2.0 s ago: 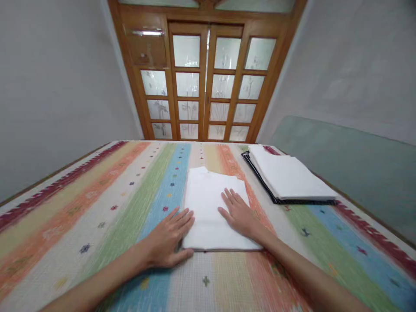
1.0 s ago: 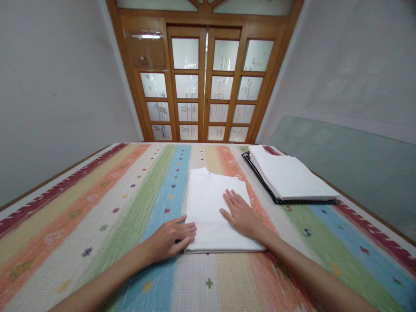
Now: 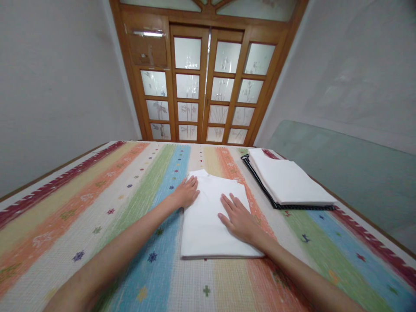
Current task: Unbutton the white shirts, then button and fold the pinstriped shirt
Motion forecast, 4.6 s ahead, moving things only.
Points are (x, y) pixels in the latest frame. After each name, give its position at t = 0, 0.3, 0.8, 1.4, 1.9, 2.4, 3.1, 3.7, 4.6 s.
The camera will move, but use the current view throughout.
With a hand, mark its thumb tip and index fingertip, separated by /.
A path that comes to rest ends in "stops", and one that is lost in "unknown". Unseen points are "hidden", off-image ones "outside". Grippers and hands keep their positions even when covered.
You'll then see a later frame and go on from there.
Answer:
left hand: (198, 192)/(198, 183) (214, 195)/(208, 184) (209, 191)/(202, 179) (211, 183)/(206, 174) (215, 208)/(210, 193) (188, 268)/(192, 224) (190, 211)/(185, 209) (199, 211)/(194, 209) (198, 205)/(201, 199)
right hand: (219, 216)/(220, 199) (220, 216)/(220, 199) (222, 227)/(219, 207) (227, 246)/(221, 222) (227, 242)/(232, 213) (253, 227)/(252, 209) unknown

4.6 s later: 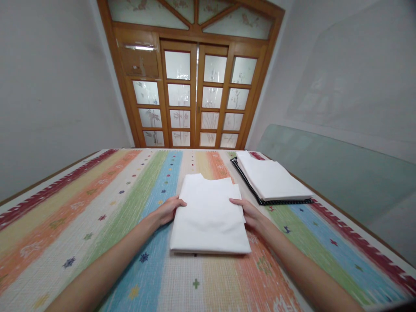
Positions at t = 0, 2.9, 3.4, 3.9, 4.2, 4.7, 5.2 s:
white button-up shirt: (209, 214) (270, 174) stops
left hand: (188, 206)/(191, 200) (253, 171)/(246, 167) (267, 193)/(269, 184) (225, 206)/(229, 192) (186, 192)/(190, 182) (184, 210)/(189, 198) unknown
right hand: (229, 203)/(222, 198) (285, 173)/(289, 172) (281, 182)/(279, 175) (279, 176)/(287, 173) (253, 171)/(254, 165) (202, 208)/(197, 197) (202, 210)/(197, 199)

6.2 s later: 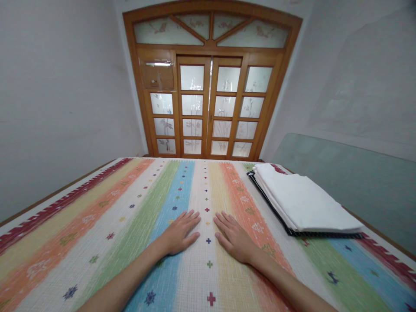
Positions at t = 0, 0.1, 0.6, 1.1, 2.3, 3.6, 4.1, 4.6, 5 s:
white button-up shirt: (301, 200) (301, 200) (301, 200) (301, 200) (301, 200) (301, 200) (293, 193) (285, 185) (218, 212)
right hand: (217, 235)/(213, 219) (217, 235)/(213, 219) (217, 235)/(213, 219) (217, 235)/(213, 219) (217, 235)/(213, 219) (268, 193)/(275, 190) unknown

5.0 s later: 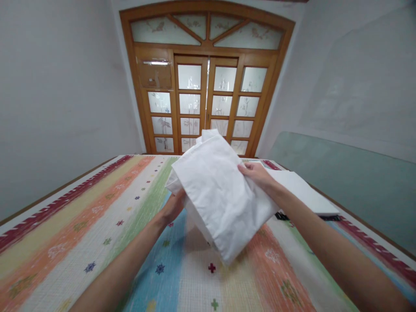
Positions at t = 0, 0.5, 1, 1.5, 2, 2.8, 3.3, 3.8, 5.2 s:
white button-up shirt: (218, 192) (215, 229) (216, 244) (213, 247) (213, 244) (198, 158) (197, 197) (198, 213) (201, 210)
left hand: (188, 184)/(196, 182) (195, 203)/(192, 197) (164, 221)/(166, 230) (190, 200)/(188, 200) (194, 197)/(196, 198) (179, 140)/(173, 143) (183, 203)/(179, 208) (184, 201)/(187, 188) (201, 223)/(202, 221)
right hand: (235, 167)/(235, 172) (207, 187)/(209, 192) (244, 186)/(243, 179) (205, 203)/(199, 197) (208, 194)/(190, 187) (210, 137)/(209, 135) (222, 199)/(224, 203) (219, 184)/(217, 182) (203, 221)/(208, 220)

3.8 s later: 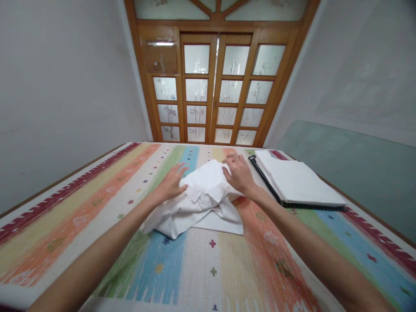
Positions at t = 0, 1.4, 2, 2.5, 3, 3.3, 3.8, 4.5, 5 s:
white button-up shirt: (202, 196) (204, 194) (202, 193) (203, 193) (204, 193) (203, 191) (201, 183) stops
left hand: (189, 184)/(191, 173) (204, 206)/(205, 203) (206, 204)/(205, 203) (206, 204)/(205, 204) (206, 202)/(204, 206) (205, 198)/(203, 204) (203, 190)/(203, 191) (204, 186)/(205, 189) (187, 158)/(186, 163)
right hand: (222, 170)/(220, 168) (206, 204)/(211, 203) (208, 203)/(212, 203) (210, 203)/(212, 203) (208, 200)/(211, 202) (208, 196)/(209, 197) (206, 188)/(207, 190) (209, 188)/(209, 193) (229, 163)/(230, 165)

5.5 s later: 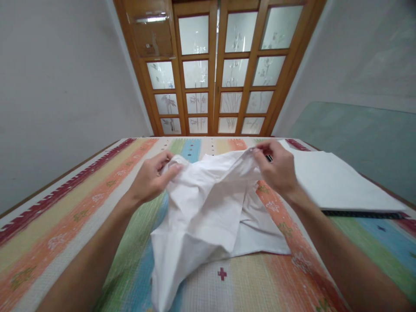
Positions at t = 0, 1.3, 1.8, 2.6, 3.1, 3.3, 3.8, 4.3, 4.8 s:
white button-up shirt: (208, 210) (204, 204) (184, 202) (208, 200) (206, 201) (208, 199) (208, 200) (204, 201) (204, 203)
left hand: (183, 169)/(178, 169) (170, 154)/(173, 156) (123, 195)/(114, 190) (161, 174)/(159, 187) (121, 210)/(104, 220) (155, 200)/(149, 205) (184, 235)/(186, 225) (178, 230)/(176, 234) (181, 227)/(184, 231)
right hand: (254, 151)/(254, 152) (235, 217)/(230, 209) (228, 202)/(227, 193) (272, 157)/(269, 144) (298, 167)/(295, 157) (243, 184)/(236, 181) (203, 238)/(207, 241) (186, 233)/(190, 229) (195, 229)/(190, 228)

